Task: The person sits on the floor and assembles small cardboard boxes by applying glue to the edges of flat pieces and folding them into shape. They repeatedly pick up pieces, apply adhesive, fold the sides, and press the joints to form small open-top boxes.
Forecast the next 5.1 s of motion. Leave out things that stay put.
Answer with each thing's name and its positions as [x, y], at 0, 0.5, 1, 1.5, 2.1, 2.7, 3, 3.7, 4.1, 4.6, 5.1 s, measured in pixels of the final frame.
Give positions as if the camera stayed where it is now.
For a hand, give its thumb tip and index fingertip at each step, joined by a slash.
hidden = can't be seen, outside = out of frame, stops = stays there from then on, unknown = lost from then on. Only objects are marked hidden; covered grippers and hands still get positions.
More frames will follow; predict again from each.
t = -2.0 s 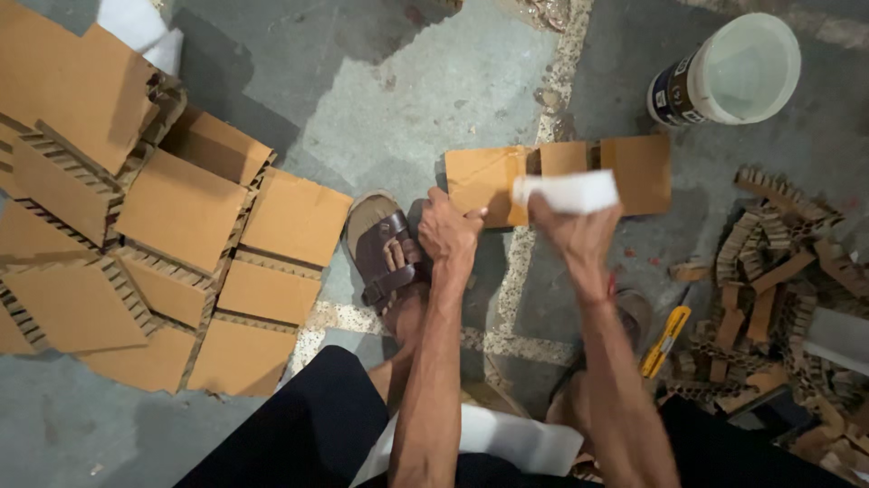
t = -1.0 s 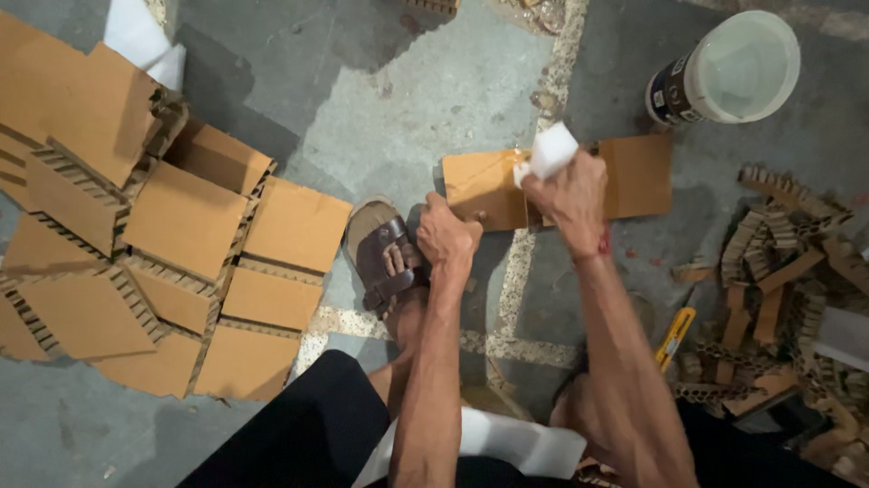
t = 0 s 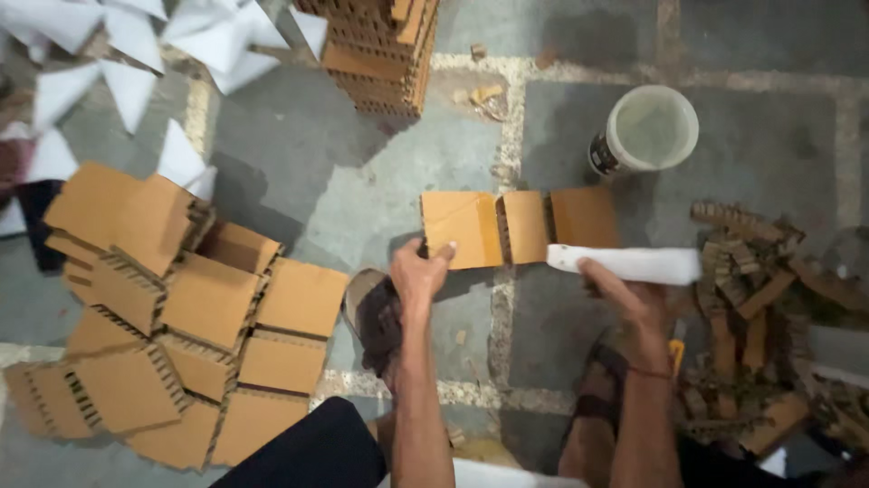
white foam glue applicator: [623, 264] [619, 270] [621, 246] [646, 265] [747, 222] [677, 124] [799, 114] [614, 259] [590, 209] [596, 257] [590, 250]
three-panel honeycomb cardboard strip: [523, 226] [470, 144] [487, 129] stops
three-panel honeycomb cardboard strip: [196, 367] [196, 367] [196, 367] [244, 322] [463, 268] [472, 270] [506, 269] [533, 236] [529, 254] [534, 238] [539, 235]
left hand: [451, 246]/[433, 246] [401, 184]/[356, 172] [307, 241]/[221, 243] [339, 245]/[297, 224] [491, 275]/[464, 232] [421, 257]/[397, 247] [435, 251]/[435, 240] [464, 246]/[459, 235] [471, 251]/[465, 239] stops
right hand: [593, 269]/[593, 266] [587, 263]/[590, 262] [601, 249]/[609, 245] [606, 266]/[615, 258] [699, 218]/[709, 214] [655, 157]/[691, 136] [777, 119]/[780, 120] [594, 269]/[614, 257] [564, 211]/[586, 206] [572, 269]/[593, 244] [565, 254]/[582, 241]

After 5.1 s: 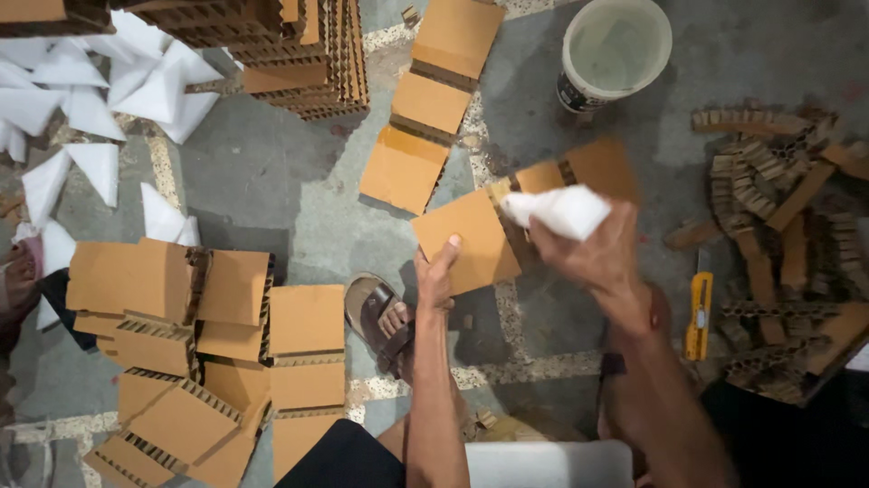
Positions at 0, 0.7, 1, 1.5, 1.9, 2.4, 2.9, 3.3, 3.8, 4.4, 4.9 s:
white foam glue applicator: [557, 210] [597, 245] [606, 205] [629, 221] [656, 218] [624, 215] [664, 227] [817, 172] [670, 20] outside [645, 129]
three-panel honeycomb cardboard strip: [531, 203] [518, 212] [512, 225] [492, 219] [483, 219] [469, 213] [478, 210] [540, 212] [496, 247] [494, 238] [498, 233]
left hand: [455, 242]/[451, 230] [458, 240]/[454, 219] [460, 245]/[460, 221] [443, 240]/[448, 213] [436, 238]/[440, 212] [424, 238]/[432, 212] [424, 230]/[433, 203] [453, 233]/[461, 207] [431, 271]/[410, 265] [430, 264]/[406, 262] [448, 258]/[395, 263]
right hand: [532, 221]/[547, 203] [561, 265]/[576, 241] [565, 217]/[588, 194] [595, 264]/[623, 205] [635, 271]/[653, 206] [580, 243]/[605, 216] [632, 253]/[641, 224] [815, 181]/[839, 172] [642, 47]/[658, 21] [654, 0]/outside [632, 141]/[635, 143]

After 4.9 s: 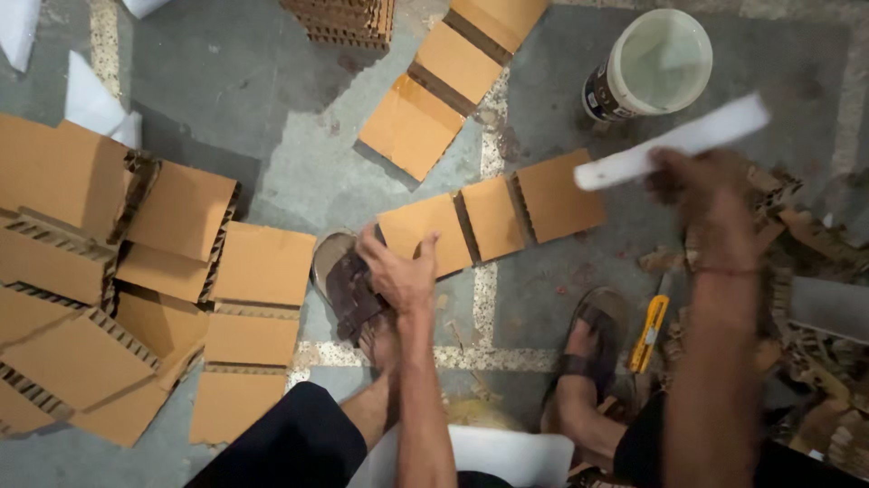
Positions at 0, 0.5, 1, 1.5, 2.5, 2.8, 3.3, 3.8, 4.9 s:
white foam glue applicator: [671, 142] [578, 207] [576, 176] [585, 219] [586, 175] [605, 218] [603, 207] [578, 206] hidden
three-panel honeycomb cardboard strip: [492, 218] [489, 215] [499, 229] [496, 218] [491, 215] [488, 212] [487, 214] [488, 208] [472, 269]
left hand: [434, 236]/[372, 231] [497, 247]/[490, 174] [525, 268]/[497, 186] [511, 247]/[488, 183] [516, 262]/[477, 182] [511, 259]/[460, 179] [507, 257]/[466, 178] [504, 256]/[469, 177] [346, 283]/[278, 240]
right hand: [657, 152]/[655, 153] [555, 215]/[573, 202] [547, 179]/[562, 168] [561, 231]/[574, 210] [559, 189]/[574, 174] [581, 241]/[597, 216] [581, 232]/[593, 209] [550, 220]/[570, 201] [343, 342]/[348, 316]

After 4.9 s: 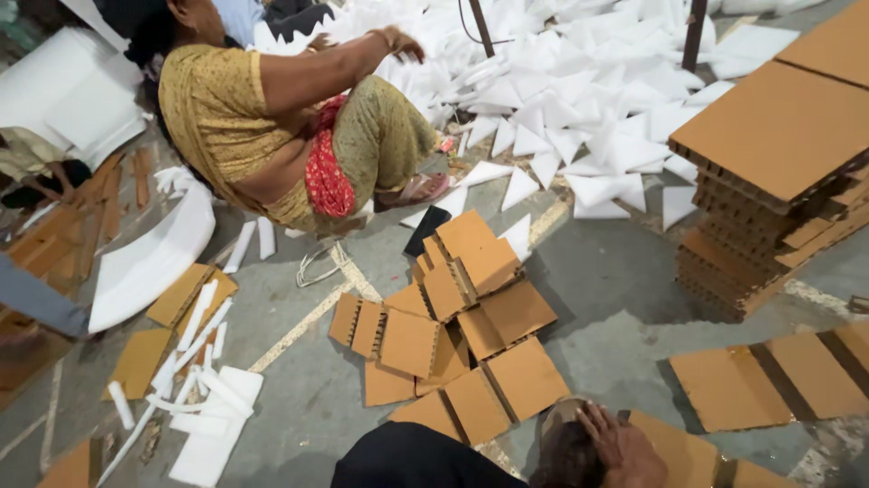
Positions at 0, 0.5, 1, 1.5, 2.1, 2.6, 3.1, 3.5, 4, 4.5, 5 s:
white foam glue applicator: hidden outside outside outside outside outside outside outside outside outside [762, 461]
three-panel honeycomb cardboard strip: [720, 468] [752, 446] outside [773, 482] [779, 474] [778, 470] [778, 470] [778, 470] [776, 475] [781, 471] [787, 470]
left hand: [607, 385]/[585, 326] [645, 377]/[616, 352] [658, 431]/[642, 419] [676, 429]/[648, 400] [686, 422]/[663, 392] [688, 422]/[666, 392] [689, 422]/[665, 391] [688, 425]/[663, 393] [686, 428]/[661, 396] [683, 434]/[660, 404] [683, 437]/[660, 402]
right hand: [568, 417]/[579, 408] outside outside outside outside outside outside outside outside outside [734, 437]/[753, 445]

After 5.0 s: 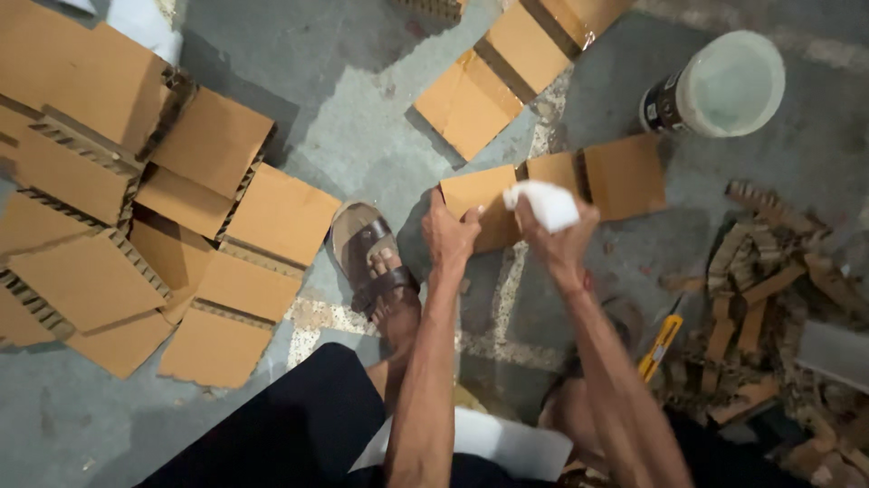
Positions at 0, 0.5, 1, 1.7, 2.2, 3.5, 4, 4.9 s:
white foam glue applicator: [543, 203] [542, 218] [540, 157] [535, 157] [536, 178] [729, 210] [721, 173] [721, 173]
three-panel honeycomb cardboard strip: [554, 187] [550, 186] [550, 197] [551, 196] [549, 196] [541, 197] [549, 189] [538, 197]
left hand: [477, 209]/[446, 187] [475, 208]/[448, 192] [473, 210]/[446, 191] [473, 211]/[442, 189] [472, 209]/[445, 192] [464, 214]/[435, 200] [476, 206]/[446, 188] [525, 206]/[503, 184]
right hand: [518, 197]/[531, 190] [530, 227]/[533, 223] [518, 165]/[529, 168] [518, 166]/[525, 166] [523, 193]/[533, 191] [721, 207]/[706, 196] [656, 180]/[660, 182] [552, 215]/[589, 192]

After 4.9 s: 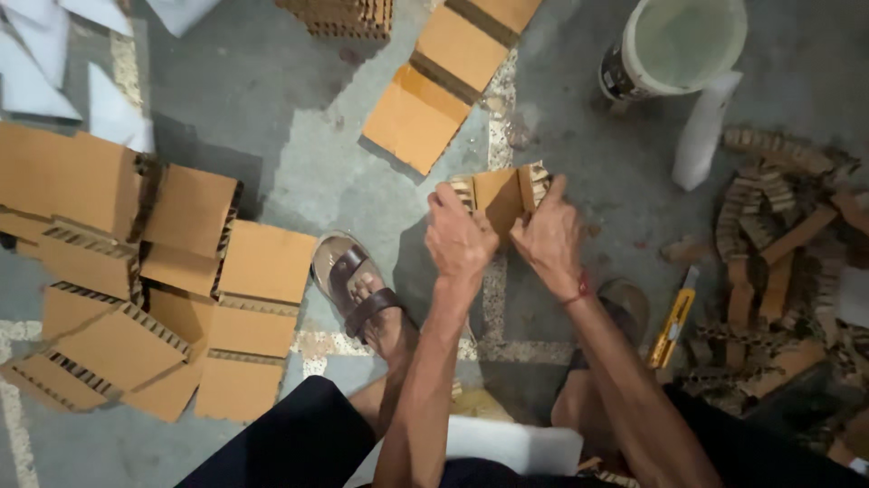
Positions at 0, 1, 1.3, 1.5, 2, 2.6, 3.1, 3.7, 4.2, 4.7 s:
three-panel honeycomb cardboard strip: [497, 199] [498, 197] [493, 196] [493, 196] [491, 195] [490, 196] [492, 192] [505, 206] [514, 220] [512, 220]
left hand: [483, 212]/[454, 196] [481, 209]/[457, 190] [479, 209]/[454, 192] [478, 210]/[455, 193] [477, 209]/[454, 192] [481, 204]/[451, 189] [474, 207]/[445, 191] [545, 250]/[448, 214] stops
right hand: [519, 213]/[554, 182] [531, 211]/[543, 208] [527, 211]/[534, 208] [524, 213]/[535, 208] [522, 210]/[530, 207] [519, 210]/[526, 207] [529, 214]/[540, 186] [516, 243]/[548, 222] [590, 260]/[597, 254] [578, 256]/[584, 251]

